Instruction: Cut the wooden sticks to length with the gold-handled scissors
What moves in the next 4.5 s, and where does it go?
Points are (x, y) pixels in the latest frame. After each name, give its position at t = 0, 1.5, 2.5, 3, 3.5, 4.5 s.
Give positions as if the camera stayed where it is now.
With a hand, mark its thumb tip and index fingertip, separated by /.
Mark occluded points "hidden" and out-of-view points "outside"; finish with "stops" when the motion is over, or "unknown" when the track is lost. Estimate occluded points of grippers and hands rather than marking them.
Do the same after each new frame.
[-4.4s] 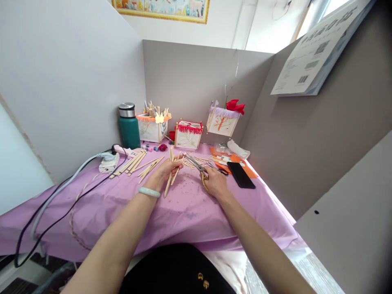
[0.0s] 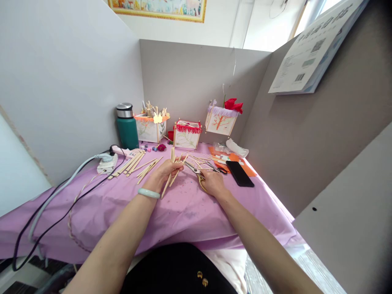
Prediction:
bunch of wooden sticks: (171, 171) (156, 156) (174, 164) stops
left hand: (184, 165)/(187, 159) (162, 158)/(162, 156) (182, 158)/(183, 156) (184, 158)/(182, 161) (185, 160)/(182, 164) (185, 160)/(182, 159)

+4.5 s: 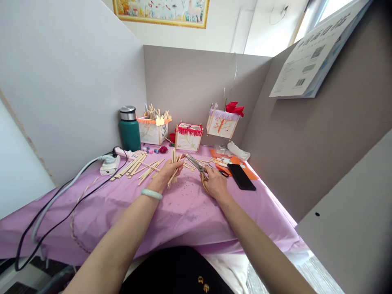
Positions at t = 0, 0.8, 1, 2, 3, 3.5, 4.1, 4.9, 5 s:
left hand: (187, 162)/(183, 162) (188, 164)/(190, 158) (187, 163)/(188, 158) (185, 162)/(186, 159) (184, 161)/(184, 158) (185, 161)/(184, 159) (185, 161)/(187, 159) (180, 159)/(186, 157) (179, 159)/(186, 156)

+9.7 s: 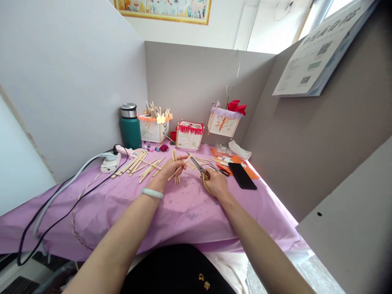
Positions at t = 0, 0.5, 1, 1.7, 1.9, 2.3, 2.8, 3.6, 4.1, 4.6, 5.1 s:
left hand: (187, 164)/(190, 157) (189, 162)/(191, 159) (189, 162)/(191, 159) (190, 163)/(192, 160) (188, 164)/(190, 161) (186, 164)/(190, 159) (188, 162)/(188, 158) (188, 163)/(184, 165) (188, 163)/(188, 161) (188, 163)/(183, 165) (188, 163)/(184, 165)

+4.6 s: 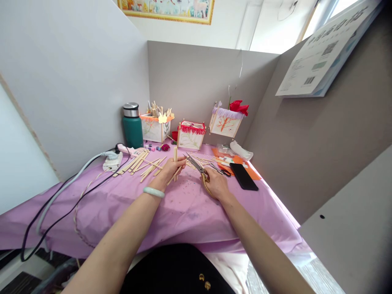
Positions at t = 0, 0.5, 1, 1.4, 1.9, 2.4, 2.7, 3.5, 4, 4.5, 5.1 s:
gold-handled scissors: (203, 171) (203, 171) (203, 171) (203, 171) (202, 171) (204, 172) (204, 171) (205, 169) (210, 166) (207, 167) (203, 170)
bunch of wooden sticks: (176, 166) (176, 166) (175, 165) (175, 165) (175, 165) (175, 165) (169, 162) (167, 160) (168, 159) (176, 162) (176, 164)
left hand: (189, 162)/(184, 165) (189, 163)/(185, 165) (189, 162)/(188, 161) (188, 161)/(184, 164) (188, 162)/(186, 163) (187, 158)/(185, 160) (175, 152)/(175, 156) (170, 148)/(171, 152) (170, 145)/(180, 152) (187, 161)/(192, 161) (188, 158)/(187, 161)
right hand: (203, 176)/(203, 173) (204, 175)/(204, 172) (203, 174)/(204, 176) (202, 177)/(203, 173) (203, 176)/(204, 175) (203, 175)/(204, 176) (202, 176)/(204, 175) (201, 174)/(203, 170) (204, 169)/(207, 166) (203, 172)/(204, 169) (201, 176)/(202, 174)

